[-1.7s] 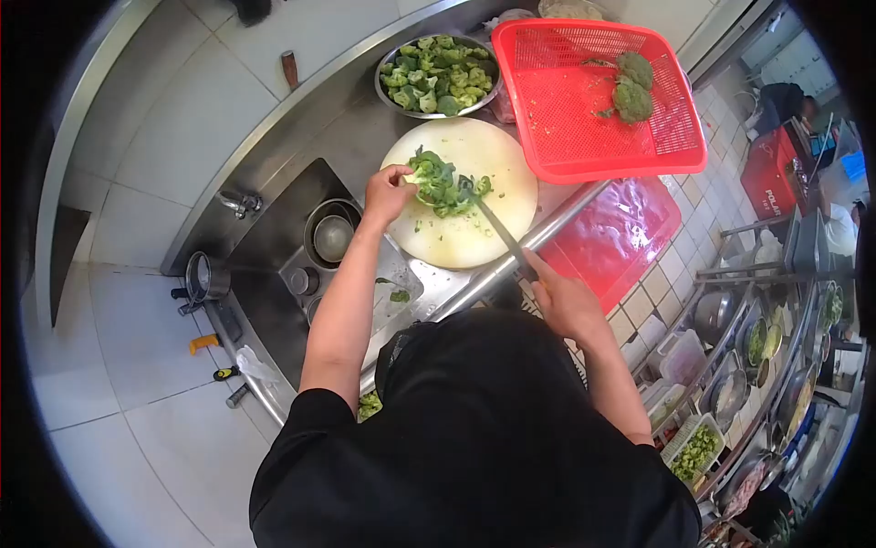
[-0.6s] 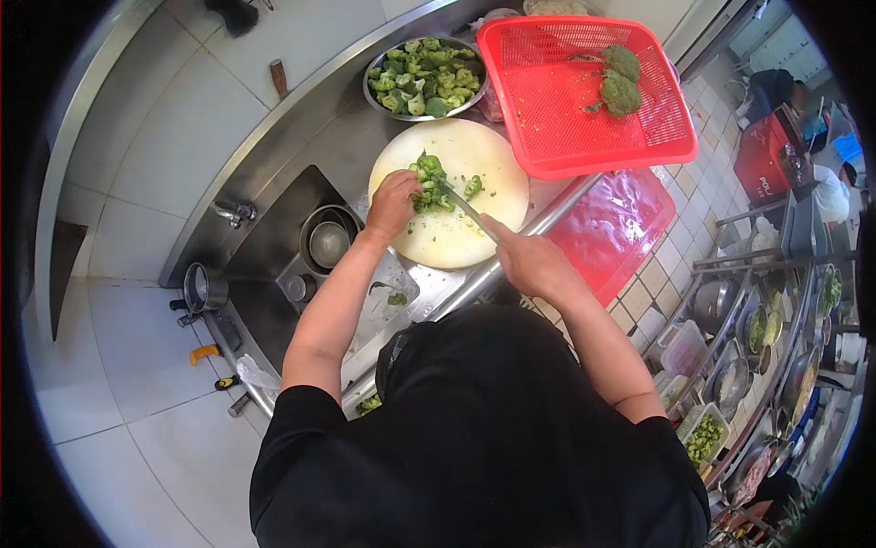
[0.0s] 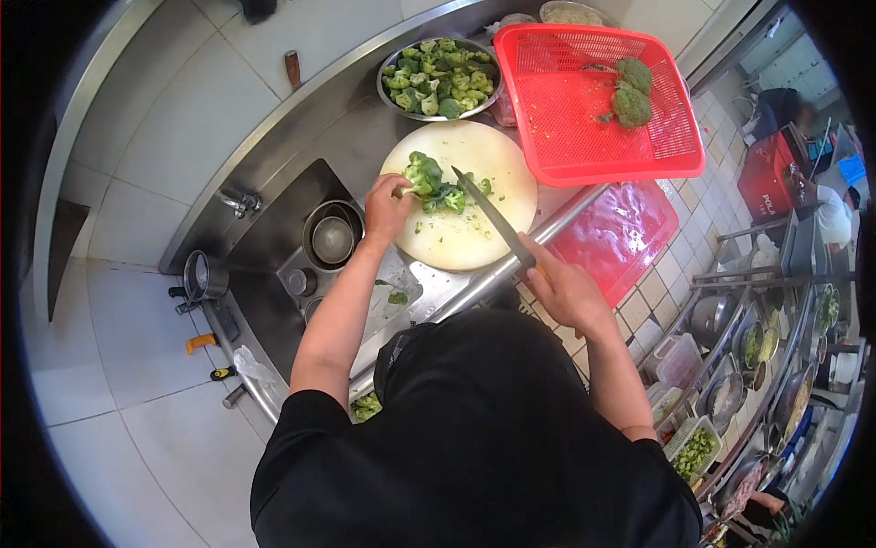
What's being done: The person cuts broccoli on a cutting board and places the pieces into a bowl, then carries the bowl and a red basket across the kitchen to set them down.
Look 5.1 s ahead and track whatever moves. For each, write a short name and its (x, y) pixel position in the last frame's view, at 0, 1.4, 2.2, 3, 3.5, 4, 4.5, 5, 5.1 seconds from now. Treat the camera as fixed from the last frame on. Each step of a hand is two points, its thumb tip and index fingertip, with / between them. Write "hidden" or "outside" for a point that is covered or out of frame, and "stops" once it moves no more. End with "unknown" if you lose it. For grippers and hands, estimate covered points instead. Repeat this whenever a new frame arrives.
long knife with orange handle: (505, 230) (479, 225) (502, 221) (492, 236) (498, 246) (480, 243) (480, 254) (503, 249) (498, 256)
partly cut broccoli head: (420, 175) (424, 178) (421, 182) (389, 159) (427, 198) (427, 199) (420, 204) (328, 328) (328, 380)
left hand: (411, 198)/(410, 187) (416, 179)/(411, 172) (418, 194)/(405, 174) (372, 163)/(380, 173) (422, 201)/(413, 200) (425, 203)/(415, 197) (411, 199)/(413, 199) (322, 332)/(317, 328) (326, 383)/(316, 378)
right hand: (538, 275)/(532, 238) (503, 259)/(494, 223) (523, 260)/(522, 222) (519, 270)/(512, 236) (534, 290)/(524, 253) (503, 272)/(495, 239) (507, 282)/(500, 250) (540, 282)/(530, 249) (541, 292)/(529, 263)

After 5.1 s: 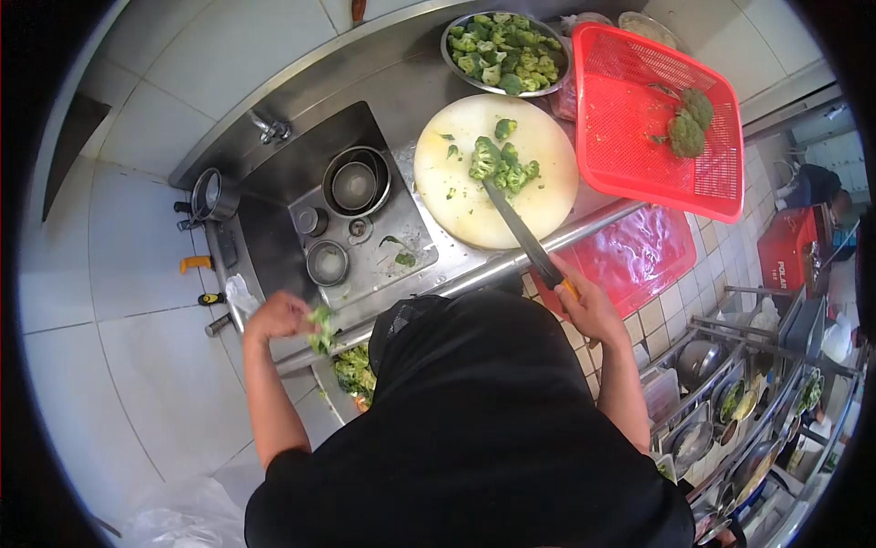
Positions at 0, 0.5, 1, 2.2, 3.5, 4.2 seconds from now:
long knife with orange handle: (528, 242) (537, 243) (566, 246) (539, 258) (522, 241) (541, 247)
large broccoli floret: (485, 159) (485, 159) (485, 159) (495, 162) (460, 183) (470, 200)
left hand: (318, 331)/(309, 323) (355, 297)/(344, 283) (462, 175)/(462, 157) (479, 154)/(494, 129) (450, 178)/(444, 176) (458, 196)/(467, 184)
right hand: (561, 291)/(556, 258) (565, 282)/(561, 249) (585, 296)/(590, 262) (567, 297)/(560, 262) (550, 289)/(546, 251) (562, 293)/(564, 258)

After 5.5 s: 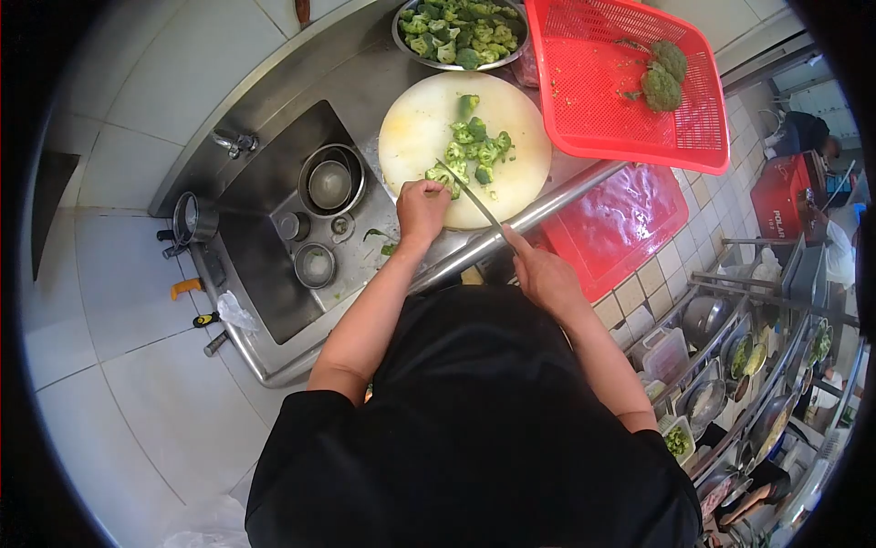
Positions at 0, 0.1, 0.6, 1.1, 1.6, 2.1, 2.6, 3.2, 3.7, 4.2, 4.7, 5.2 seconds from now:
long knife with orange handle: (489, 216) (490, 219) (482, 212) (482, 218) (537, 225) (556, 228) (553, 206) (565, 198) (575, 210) (577, 208) (570, 205) (575, 216)
handful of cut broccoli florets: (478, 147) (478, 147) (478, 147) (478, 147) (476, 150) (486, 148) (480, 155) (455, 114) outside (491, 10) stops
left hand: (449, 192)/(440, 192) (447, 191)/(439, 190) (427, 184)/(422, 168) (427, 187)/(421, 177) (477, 180)/(456, 128) (490, 174)/(492, 142) (492, 186)/(488, 144) (474, 128)/(459, 99) (519, 5)/outside (513, 14)/outside (465, 128)/(464, 115) (503, 154)/(509, 143)
right hand: (520, 262)/(512, 227) (517, 260)/(509, 225) (514, 256)/(506, 218) (511, 255)/(504, 220) (562, 279)/(560, 243) (571, 277)/(577, 244) (573, 260)/(575, 230) (585, 247)/(588, 215) (587, 244)/(591, 216) (590, 241)/(593, 213) (583, 240)/(587, 209) (585, 259)/(593, 226)

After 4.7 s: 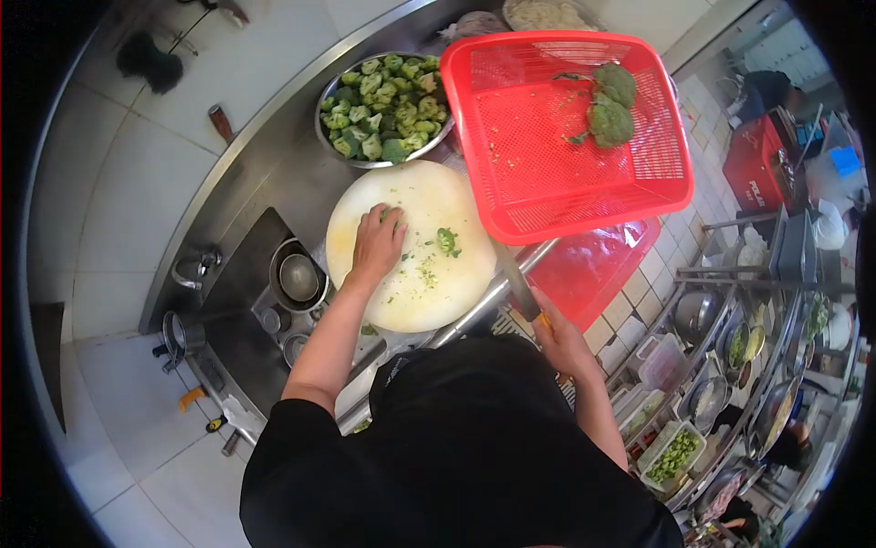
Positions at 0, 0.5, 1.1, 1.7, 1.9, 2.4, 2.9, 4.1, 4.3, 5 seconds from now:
long knife with orange handle: (521, 290) (528, 302) (533, 306) (532, 305) (556, 313) (604, 331) (624, 328) (460, 318) (455, 316) (442, 308)
large broccoli head: (609, 123) (609, 123) (609, 123) (609, 123) (609, 123) (603, 120) (573, 141) (377, 241) stops
small broccoli head: (613, 85) (613, 85) (613, 85) (613, 85) (613, 85) (613, 85) (621, 126) (518, 191) stops
left hand: (406, 227)/(403, 212) (449, 246)/(453, 231) (434, 119)/(448, 103) (403, 159)/(398, 143) (435, 132)/(428, 111) (617, 131)/(594, 105) (574, 136)/(559, 122) (382, 248)/(364, 227) (382, 248)/(368, 230) (383, 248)/(376, 231)
right hand: (539, 325)/(540, 290) (543, 343)/(547, 308) (546, 345)/(553, 310) (551, 343)/(553, 309) (568, 354)/(574, 321) (601, 369)/(613, 343) (618, 361)/(630, 340) (489, 353)/(483, 314) (485, 350)/(478, 313) (463, 337)/(456, 301)

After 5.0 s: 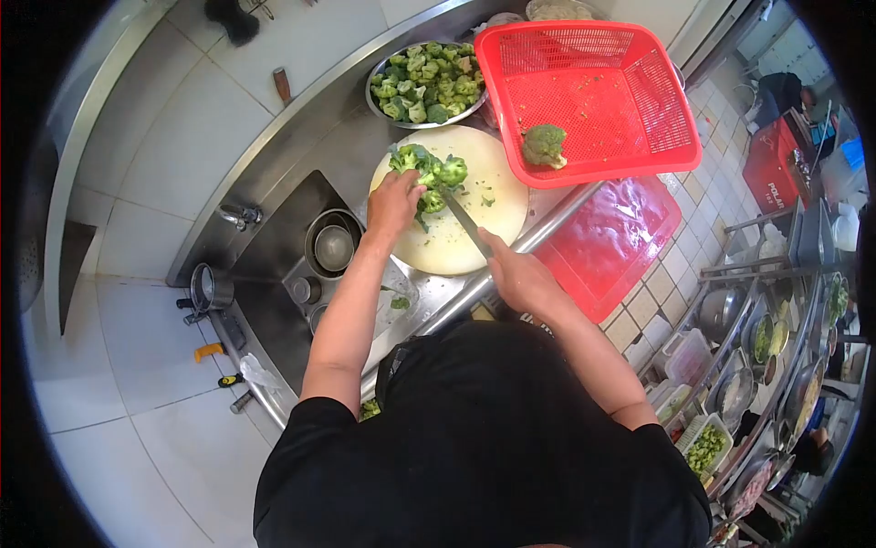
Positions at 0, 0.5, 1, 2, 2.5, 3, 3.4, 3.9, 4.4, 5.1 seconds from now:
long knife with orange handle: (476, 236) (489, 248) (484, 241) (485, 236) (483, 243) (482, 252) (480, 253) (493, 260) (487, 251) (507, 257)
large broccoli head: (418, 175) (426, 184) (430, 186) (411, 186) (420, 185) (421, 186) (413, 186) (420, 200) stops
left hand: (424, 187)/(418, 174) (420, 195)/(422, 182) (430, 204)/(430, 189) (402, 195)/(401, 189) (421, 204)/(418, 198) (420, 204)/(420, 198) (407, 194)/(403, 181) (408, 212)/(406, 190) (410, 210)/(409, 189) (402, 209)/(407, 190)
right hand: (496, 264)/(490, 231) (516, 283)/(509, 248) (509, 277)/(505, 245) (518, 282)/(512, 246) (516, 286)/(508, 250) (499, 281)/(496, 244) (500, 282)/(497, 248) (525, 303)/(518, 265) (515, 286)/(506, 251) (534, 282)/(525, 249)

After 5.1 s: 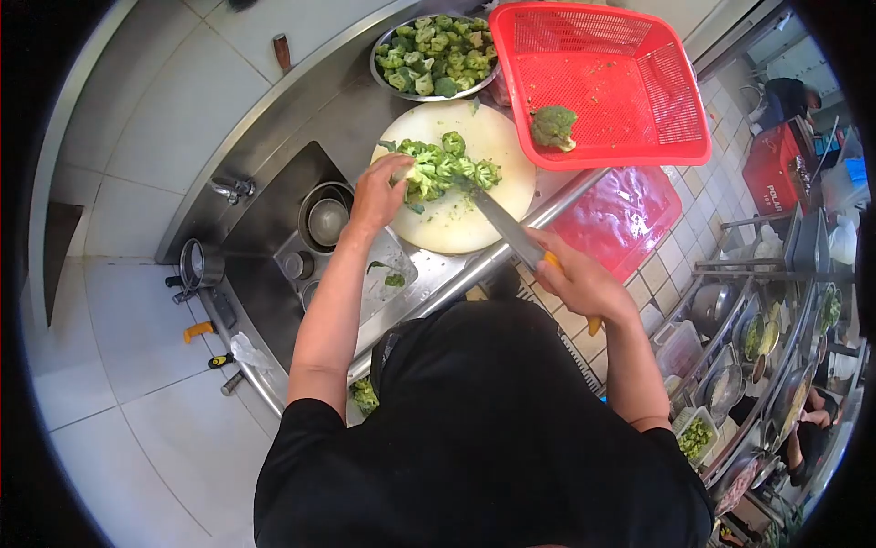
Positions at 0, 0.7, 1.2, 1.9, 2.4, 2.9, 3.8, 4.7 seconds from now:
long knife with orange handle: (517, 238) (494, 240) (489, 245) (487, 244) (478, 224) (488, 232) (482, 233) (483, 220)
large broccoli head: (424, 171) (418, 180) (419, 182) (408, 192) (409, 190) (412, 183) (409, 178) (425, 179)
left hand: (406, 184)/(412, 164) (398, 195)/(404, 179) (398, 199)/(407, 182) (392, 213)/(389, 193) (389, 210)/(387, 187) (394, 207)/(389, 183) (386, 201)/(392, 184) (397, 194)/(410, 180)
right hand: (545, 266)/(536, 232) (524, 275)/(513, 239) (515, 276)/(506, 241) (520, 285)/(508, 244) (514, 263)/(488, 225) (512, 257)/(499, 224) (519, 272)/(502, 233) (508, 248)/(498, 212)

